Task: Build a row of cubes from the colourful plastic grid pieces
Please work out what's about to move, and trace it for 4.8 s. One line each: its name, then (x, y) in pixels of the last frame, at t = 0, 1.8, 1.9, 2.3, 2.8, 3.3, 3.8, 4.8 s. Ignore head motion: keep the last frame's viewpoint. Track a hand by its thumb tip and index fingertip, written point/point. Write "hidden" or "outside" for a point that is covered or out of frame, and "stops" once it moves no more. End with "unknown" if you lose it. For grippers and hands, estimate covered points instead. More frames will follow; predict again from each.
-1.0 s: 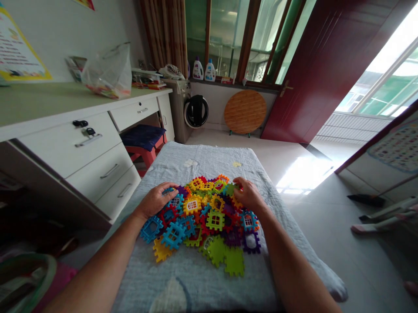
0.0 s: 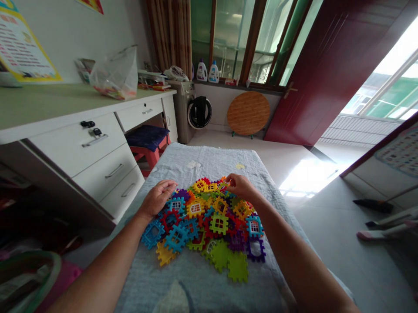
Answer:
green window grid piece: (219, 223) (242, 182) (242, 182) (243, 184) (243, 184) (241, 185) (241, 185) (252, 181)
right hand: (228, 189)/(226, 184) (240, 183)/(238, 176) unknown

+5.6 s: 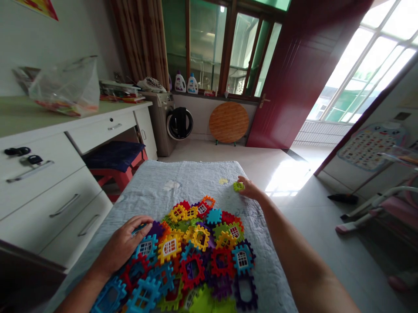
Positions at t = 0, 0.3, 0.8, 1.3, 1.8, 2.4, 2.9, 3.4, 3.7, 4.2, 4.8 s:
orange frame grid piece: (208, 202) (208, 202) (208, 202) (208, 202) (219, 202) (223, 207) (223, 207) (223, 207) (223, 207) (227, 209) (241, 210)
orange window grid piece: hidden hidden hidden hidden hidden hidden hidden (242, 213) (241, 209) (242, 205) (243, 200)
left hand: (151, 226)/(153, 222) (151, 226)/(153, 222) (151, 226)/(153, 222) (157, 221)/(158, 218) (172, 221)/(174, 215) (173, 226)/(173, 224) stops
right hand: (242, 192)/(236, 178) (242, 191)/(236, 177) (242, 190)/(239, 175) (221, 204)/(215, 196) (224, 205)/(222, 206) (244, 227)/(241, 221) (243, 227)/(242, 224) (247, 212)/(244, 208) (239, 208)/(238, 208) (231, 213)/(221, 208) (244, 201)/(242, 198)

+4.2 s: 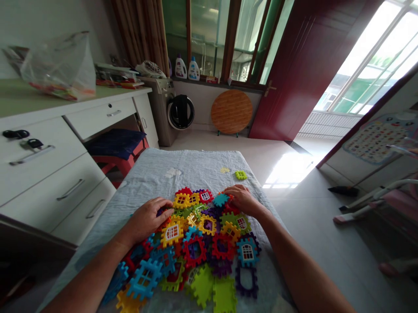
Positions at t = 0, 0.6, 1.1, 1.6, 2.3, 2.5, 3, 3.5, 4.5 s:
orange frame grid piece: (228, 196) (242, 197) (242, 195) (241, 196) (240, 195) (238, 196) (228, 174) stops
right hand: (232, 200)/(222, 195) (246, 188)/(243, 186) (239, 197)/(241, 189) (239, 201)/(239, 190) (245, 203)/(234, 189) (240, 202)/(235, 193) (229, 181)/(227, 172) (231, 180)/(228, 170) (223, 207)/(217, 197)

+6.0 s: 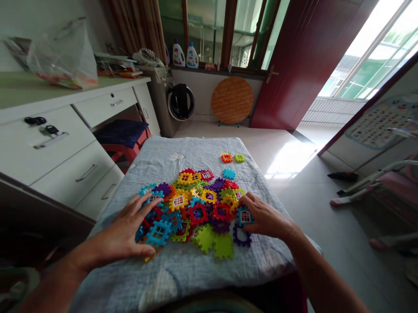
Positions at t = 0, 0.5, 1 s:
light blue grid piece with white window: (245, 217) (247, 183) (230, 171)
light blue four-pane grid piece: (159, 233) (169, 207) (171, 203)
solid yellow grid piece: (148, 256) (155, 228) (155, 232)
left hand: (152, 244)/(160, 199) (162, 215)/(165, 196) (154, 177)/(153, 175)
right hand: (248, 226)/(240, 210) (244, 191)/(241, 180) (229, 176)/(230, 168)

